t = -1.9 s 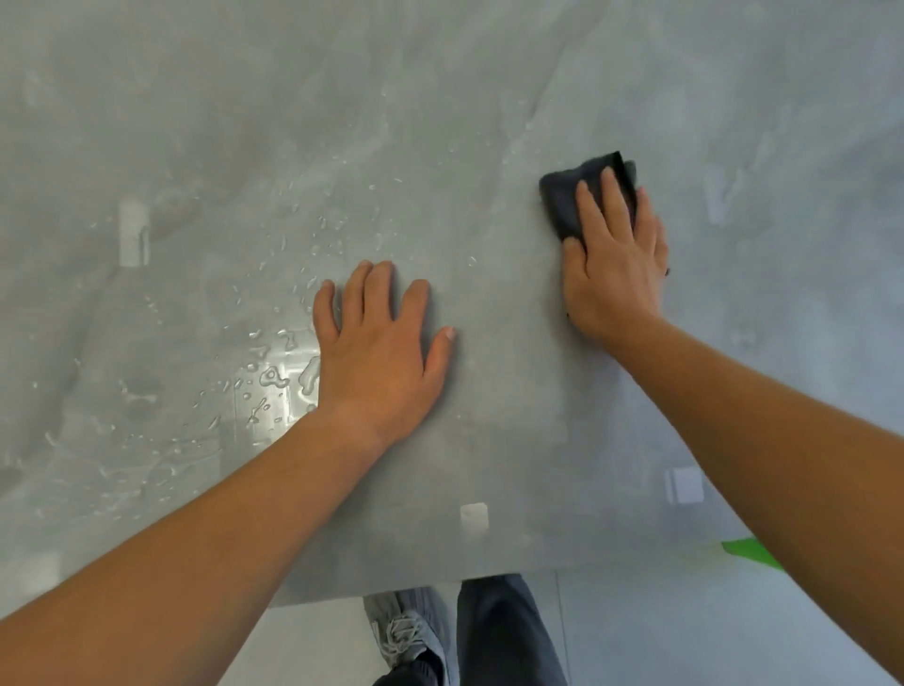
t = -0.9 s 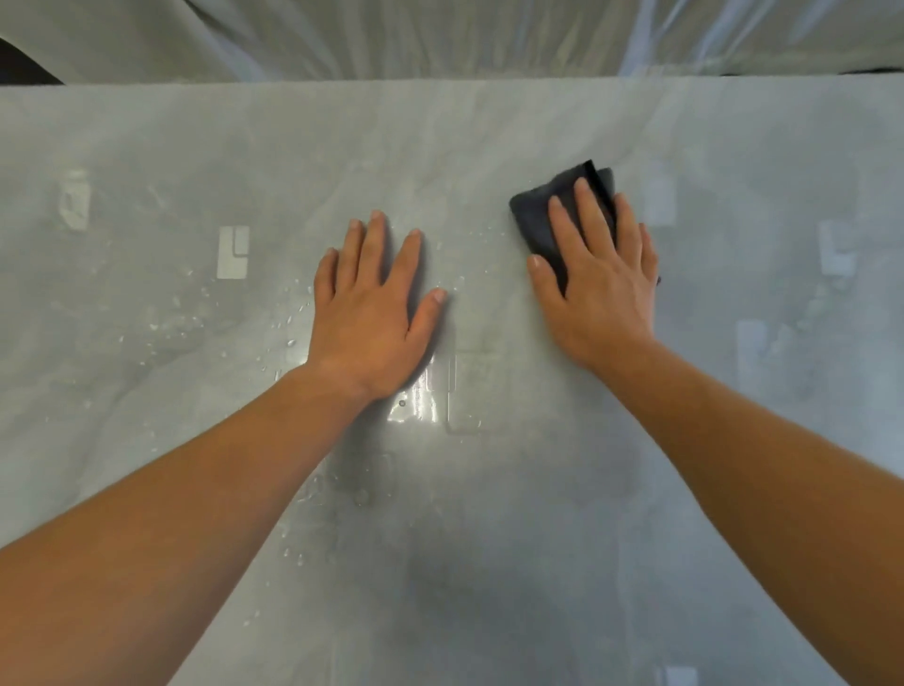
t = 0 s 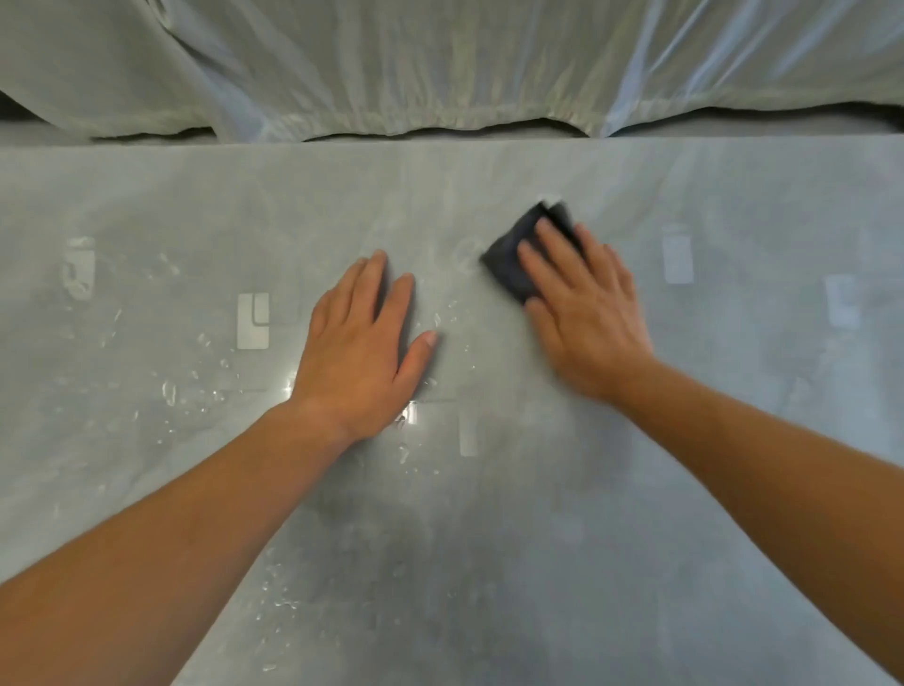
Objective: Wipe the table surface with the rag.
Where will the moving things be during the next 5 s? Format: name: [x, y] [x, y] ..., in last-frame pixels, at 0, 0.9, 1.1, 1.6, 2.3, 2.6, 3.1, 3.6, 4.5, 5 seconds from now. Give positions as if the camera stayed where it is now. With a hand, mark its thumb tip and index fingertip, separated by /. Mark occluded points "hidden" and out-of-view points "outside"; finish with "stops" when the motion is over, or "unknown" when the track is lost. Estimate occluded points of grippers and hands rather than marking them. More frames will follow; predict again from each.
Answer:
dark gray rag: [544, 260] [459, 178] [414, 217] [420, 330] [483, 375] [469, 439] [497, 474] [477, 531] [451, 665] [385, 631]
left hand: [427, 327]/[403, 273] [386, 334]/[362, 282] [384, 349]/[356, 293] [379, 426]/[349, 362] [379, 537]/[354, 459] [358, 571]/[333, 488] [351, 560]/[331, 489] [290, 651]/[283, 567] outside/[261, 614] outside/[220, 605]
right hand: [532, 297]/[527, 243] [454, 211]/[445, 160] [408, 257]/[400, 204] [422, 371]/[402, 319] [470, 410]/[472, 352] [469, 480]/[453, 421] [491, 517]/[484, 452] [458, 565]/[469, 503] outside/[446, 636] [364, 671]/[378, 602]

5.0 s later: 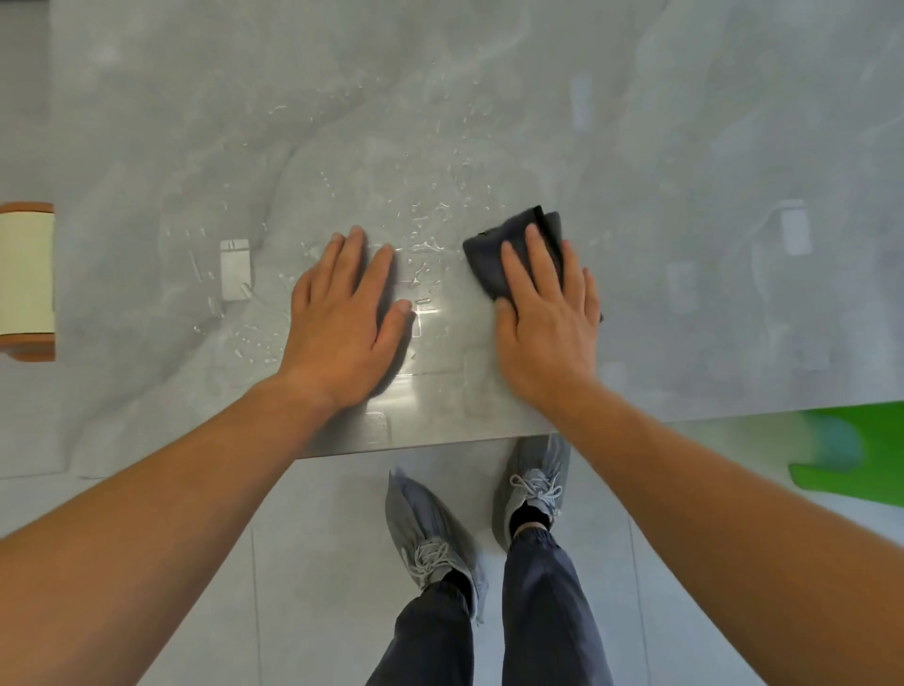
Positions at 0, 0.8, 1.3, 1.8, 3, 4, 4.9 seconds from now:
dark gray rag: [523, 265] [478, 253] [473, 192] [484, 116] outside outside [390, 30]
left hand: [402, 296]/[381, 243] [382, 260]/[365, 221] [382, 217]/[354, 172] [388, 173]/[367, 141] [330, 39]/outside [317, 44]/[291, 1] [314, 151]/[290, 116]
right hand: [506, 300]/[513, 246] [483, 290]/[463, 242] [470, 227]/[462, 180] [478, 148]/[471, 103] outside outside [388, 65]/[381, 23]

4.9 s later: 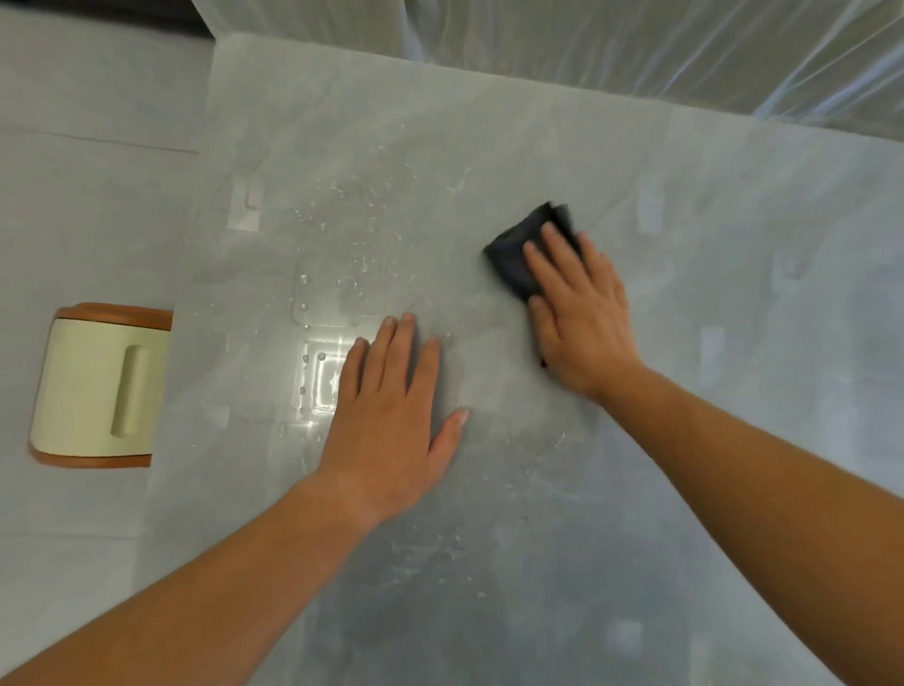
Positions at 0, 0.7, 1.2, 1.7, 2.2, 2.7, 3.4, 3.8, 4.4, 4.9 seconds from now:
dark gray rag: [542, 262] [504, 399] [508, 458] [511, 485] [533, 513] [532, 583] [411, 639] [413, 582] [413, 513] [414, 448]
left hand: [462, 404]/[430, 335] [467, 477]/[428, 402] [441, 501]/[414, 429] [414, 562]/[400, 482] [405, 568]/[400, 486] [389, 613]/[387, 536] [327, 577]/[315, 496] [315, 529]/[295, 454] [328, 483]/[313, 408] [325, 477]/[314, 406]
right hand: [535, 297]/[532, 247] [501, 443]/[490, 386] [518, 505]/[496, 450] [515, 528]/[503, 472] [532, 556]/[525, 498] [521, 626]/[524, 563] [389, 683]/[399, 620] [394, 617]/[402, 561] [398, 556]/[402, 495] [405, 491]/[404, 432]

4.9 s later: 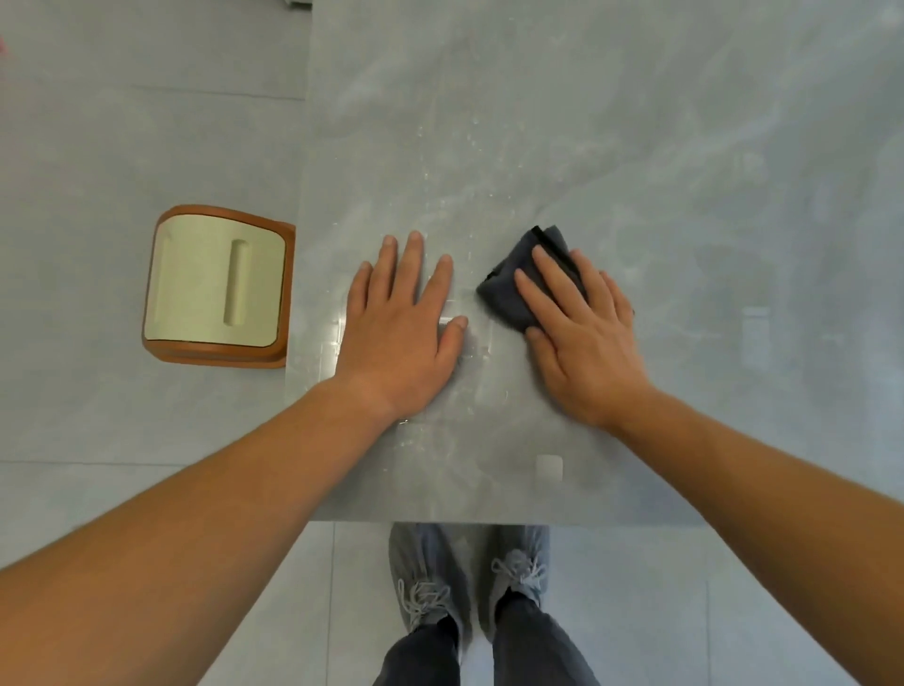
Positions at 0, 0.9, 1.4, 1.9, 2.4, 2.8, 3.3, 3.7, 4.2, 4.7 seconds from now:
dark gray rag: [538, 286] [551, 168] [573, 76] outside outside [524, 12] [527, 68] [507, 178] [506, 227] [480, 328]
left hand: [458, 309]/[440, 247] [474, 184]/[448, 135] [470, 98]/[444, 43] [462, 98]/[439, 38] [453, 93]/[435, 35] [451, 135]/[427, 86] [448, 143]/[418, 103] [448, 218]/[415, 179] [425, 234]/[398, 193] [396, 308]/[373, 254]
right hand: [532, 326]/[525, 275] [545, 212]/[536, 158] [571, 113]/[558, 73] [529, 23]/outside outside [527, 52]/[515, 4] [522, 105]/[514, 58] [516, 215]/[496, 170] [518, 267]/[495, 217] [488, 368]/[468, 315]

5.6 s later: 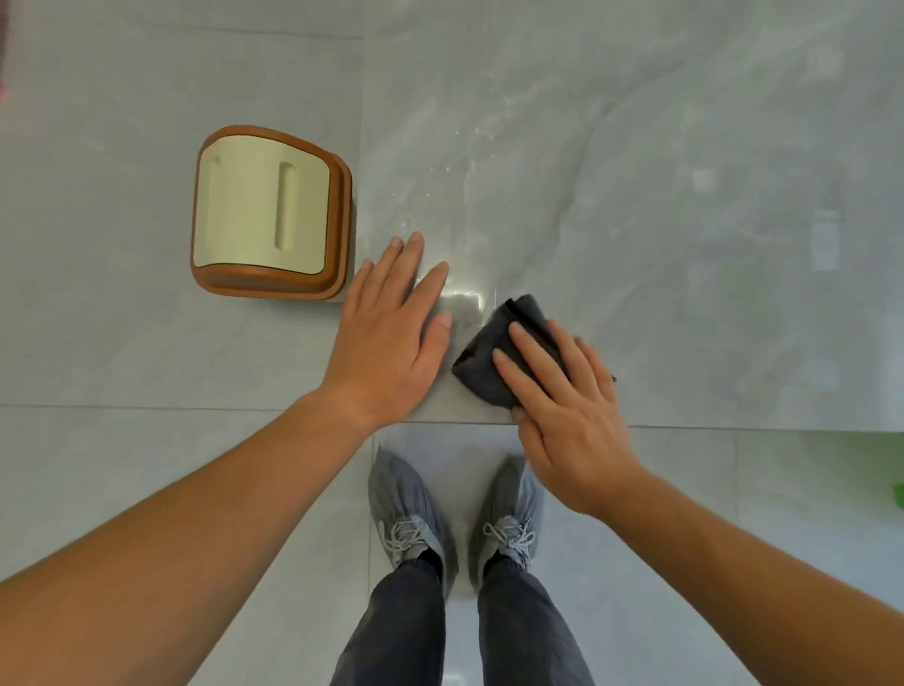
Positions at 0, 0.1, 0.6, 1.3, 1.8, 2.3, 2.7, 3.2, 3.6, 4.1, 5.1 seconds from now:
dark gray rag: [516, 358] [532, 325] [512, 269] [501, 129] [494, 60] outside outside outside outside outside outside
left hand: [443, 306]/[440, 259] [445, 306]/[436, 257] [442, 269]/[416, 205] [435, 222]/[409, 163] [434, 144]/[406, 83] [446, 30]/outside outside outside outside outside [458, 11]/outside
right hand: [521, 403]/[502, 351] [540, 368]/[523, 316] [514, 312]/[503, 255] [488, 170]/[489, 114] [482, 102]/[481, 49] outside outside outside outside outside outside

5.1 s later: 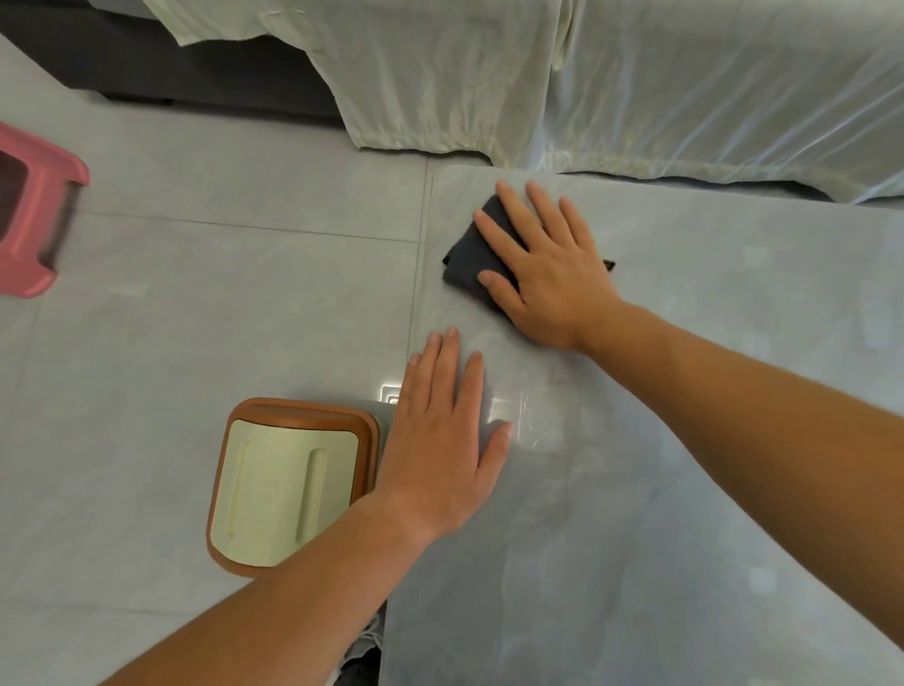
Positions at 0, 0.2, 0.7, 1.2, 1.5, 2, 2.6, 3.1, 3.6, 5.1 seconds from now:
dark gray rag: [506, 259] [478, 221] [472, 295] [496, 383] [541, 370] [534, 499] [478, 478] [526, 515] [549, 629] [565, 582]
left hand: [504, 416]/[472, 349] [491, 427]/[458, 365] [488, 471]/[449, 409] [494, 529]/[456, 455] [493, 538]/[457, 465] [486, 611]/[455, 528] [460, 643]/[417, 556] outside/[449, 606] outside/[436, 660] outside
right hand: [485, 268]/[484, 208] [453, 239]/[466, 181] [459, 328]/[450, 271] [483, 423]/[469, 366] [516, 402]/[519, 339] [517, 532]/[517, 463] [481, 517]/[451, 462] [523, 552]/[502, 489] [541, 668]/[519, 597] [555, 617]/[540, 543]

